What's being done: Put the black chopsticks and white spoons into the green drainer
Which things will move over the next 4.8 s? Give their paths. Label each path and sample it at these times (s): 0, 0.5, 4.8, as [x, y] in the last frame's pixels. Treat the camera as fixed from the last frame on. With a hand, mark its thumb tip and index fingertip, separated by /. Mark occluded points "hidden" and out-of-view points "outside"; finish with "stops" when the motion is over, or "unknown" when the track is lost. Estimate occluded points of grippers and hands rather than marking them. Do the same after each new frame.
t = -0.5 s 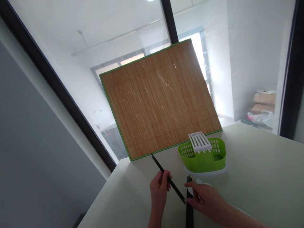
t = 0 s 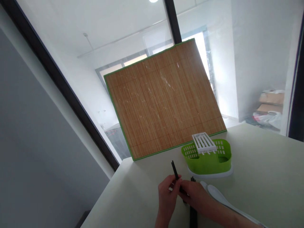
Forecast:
pair of black chopsticks: [179, 182] [176, 183] [192, 143]
pair of black chopsticks: [193, 209] [193, 209] [175, 178]

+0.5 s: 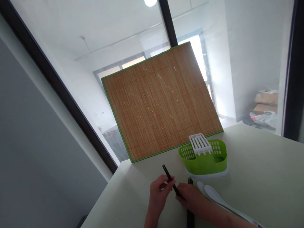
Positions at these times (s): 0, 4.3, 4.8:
pair of black chopsticks: [173, 185] [189, 145] [189, 145]
pair of black chopsticks: [190, 212] [172, 180] [184, 184]
left hand: [173, 181]/[173, 179] [173, 180]/[174, 179] [186, 187]/[185, 182]

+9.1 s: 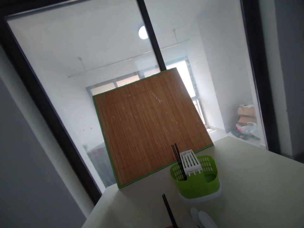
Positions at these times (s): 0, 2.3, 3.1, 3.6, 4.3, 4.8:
white spoon: [196, 216] hidden hidden [182, 212] [172, 162] [176, 166]

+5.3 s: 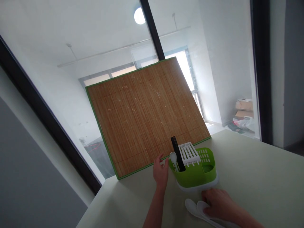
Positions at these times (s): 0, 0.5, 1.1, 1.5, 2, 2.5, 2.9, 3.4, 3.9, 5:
white spoon: [204, 209] [200, 186] [199, 187] [176, 159] [173, 157] [174, 159] [175, 160] [175, 160] [175, 160] hidden
white spoon: [196, 210] [196, 210] [196, 210] [196, 210] [196, 210] [196, 210] [196, 213] [192, 217] [190, 195] [174, 159]
left hand: [166, 159]/[163, 155] [165, 173]/[165, 168] [189, 184]/[191, 180] [166, 156]/[166, 153] [167, 152]/[167, 152] [170, 156]/[169, 156] [170, 175]/[171, 170] [173, 180]/[175, 179] [181, 186]/[183, 185] [166, 154]/[165, 152]
right hand: [211, 208]/[208, 206] [198, 181]/[200, 183] [197, 183]/[198, 183] [197, 185]/[202, 192] [199, 207]/[203, 209] [200, 209]/[203, 211] [209, 219]/[206, 218] [205, 219]/[202, 219] [190, 195]/[195, 199] [193, 209]/[189, 207]

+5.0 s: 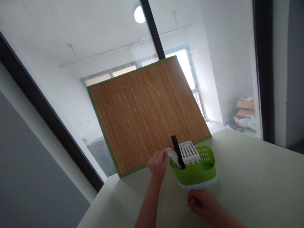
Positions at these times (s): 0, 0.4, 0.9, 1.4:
left hand: [166, 152]/[166, 151] [170, 156]/[170, 157] [174, 174]/[172, 169] [201, 217]/[201, 210]
right hand: [193, 206]/[189, 204] [194, 210]/[190, 210] [194, 203]/[191, 206] [196, 169]/[204, 156]

